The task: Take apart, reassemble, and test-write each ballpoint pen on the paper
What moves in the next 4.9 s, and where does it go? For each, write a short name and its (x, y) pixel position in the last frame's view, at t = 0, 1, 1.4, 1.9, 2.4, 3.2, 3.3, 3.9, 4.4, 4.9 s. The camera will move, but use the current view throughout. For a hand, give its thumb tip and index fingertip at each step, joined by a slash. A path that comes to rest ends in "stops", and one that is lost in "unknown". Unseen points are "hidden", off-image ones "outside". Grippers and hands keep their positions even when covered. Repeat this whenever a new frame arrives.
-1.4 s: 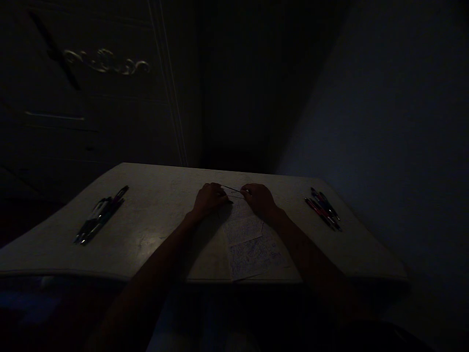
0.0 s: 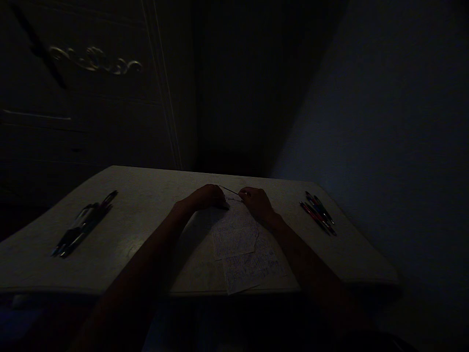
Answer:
left hand: (225, 205)/(224, 206) (227, 203)/(228, 203) (219, 185)/(214, 187) (202, 183)/(200, 180) (208, 187)/(206, 186) (212, 193)/(210, 191) (212, 193)/(210, 191) (213, 198)/(210, 195) (215, 197)/(210, 198) (212, 191)/(209, 194)
right hand: (240, 194)/(237, 195) (241, 192)/(238, 194) (243, 191)/(240, 193) (238, 194)/(235, 195) (235, 196)/(232, 196) (235, 196)/(232, 196) (235, 196)/(232, 196) (235, 196)/(235, 198) (234, 196)/(232, 197) (238, 188)/(239, 181)

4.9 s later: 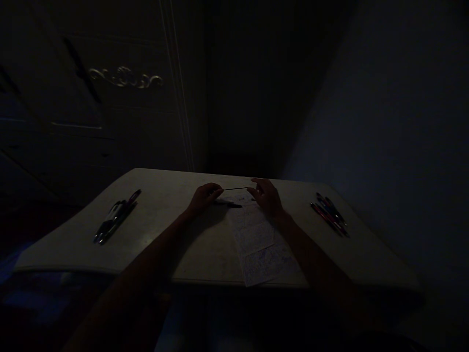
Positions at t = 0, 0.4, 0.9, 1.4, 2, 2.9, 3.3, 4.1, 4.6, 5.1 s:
clear pen barrel with clip: (224, 202) (224, 202) (224, 202) (223, 203) (214, 191) (216, 193) (218, 195) (221, 195) stops
left hand: (224, 190)/(221, 193) (226, 193)/(223, 195) (226, 197)/(226, 192) (222, 203)/(219, 202) (214, 192)/(211, 191) (217, 193)/(215, 192) (221, 195)/(219, 194) (222, 197)/(222, 194) (223, 203)/(228, 202) (222, 199)/(225, 199)
right hand: (248, 188)/(249, 181) (244, 194)/(243, 194) (245, 195)/(243, 196) (250, 190)/(248, 191) (252, 190)/(251, 191) (250, 192)/(248, 193) (245, 194)/(244, 196) (244, 194)/(243, 196) (242, 196)/(241, 198) (244, 194)/(244, 185)

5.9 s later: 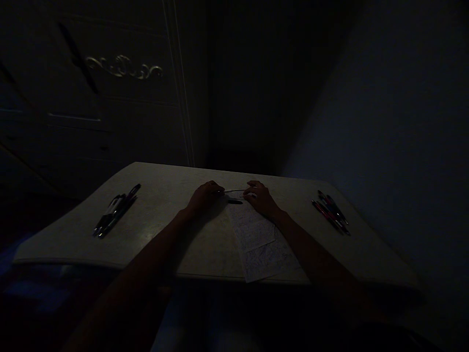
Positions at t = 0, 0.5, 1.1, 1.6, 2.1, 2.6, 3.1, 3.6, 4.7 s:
black pen grip section: (235, 202) (235, 202) (235, 202) (235, 202) (235, 202) (234, 201) (246, 190) (243, 192) (239, 193)

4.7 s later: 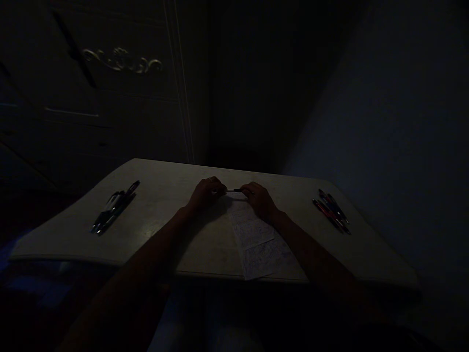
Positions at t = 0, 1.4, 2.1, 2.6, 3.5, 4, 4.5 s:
left hand: (223, 192)/(226, 191) (228, 191)/(224, 171) (226, 188)/(224, 186) (224, 181)/(220, 193) (228, 189)/(226, 177) (227, 187)/(225, 185) (226, 184)/(222, 190)
right hand: (242, 190)/(238, 192) (244, 185)/(241, 189) (246, 185)/(243, 188) (246, 184)/(243, 189) stops

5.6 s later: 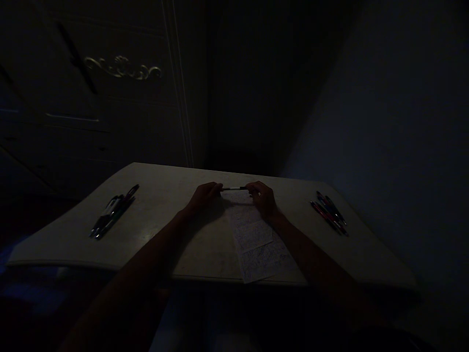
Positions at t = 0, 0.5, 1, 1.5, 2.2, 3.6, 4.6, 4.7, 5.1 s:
left hand: (223, 185)/(221, 194) (229, 193)/(223, 180) (228, 190)/(225, 190) (223, 187)/(224, 186) (217, 186)/(218, 183) (223, 185)/(221, 182) (219, 181)/(215, 191) (220, 184)/(217, 185) (218, 180)/(217, 187)

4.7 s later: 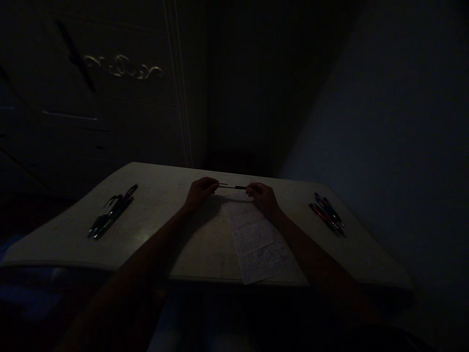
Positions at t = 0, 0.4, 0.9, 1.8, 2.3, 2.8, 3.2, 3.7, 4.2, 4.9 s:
clear pen barrel with clip: (224, 186) (224, 184) (225, 184) (225, 183) (226, 185) (225, 187) (221, 186) (211, 186) (202, 192) (200, 192)
black pen grip section: (240, 188) (241, 186) (241, 186) (241, 186) (242, 186) (241, 188) (236, 191) (223, 196) (213, 203) (213, 202)
left hand: (219, 184)/(217, 186) (218, 181)/(216, 188) (222, 191)/(220, 178) (220, 178)/(220, 191) (220, 180)/(221, 183) (224, 187)/(221, 186) (220, 179)/(216, 180) (205, 166)/(207, 179) (197, 177)/(196, 180) (193, 177)/(193, 179)
right hand: (247, 190)/(247, 190) (247, 188)/(247, 189) (248, 185)/(248, 189) (248, 184)/(248, 191) (249, 185)/(249, 190) (248, 187)/(248, 192) (242, 192)/(241, 199) (247, 186)/(242, 196) (245, 188)/(240, 198) (243, 190)/(240, 199)

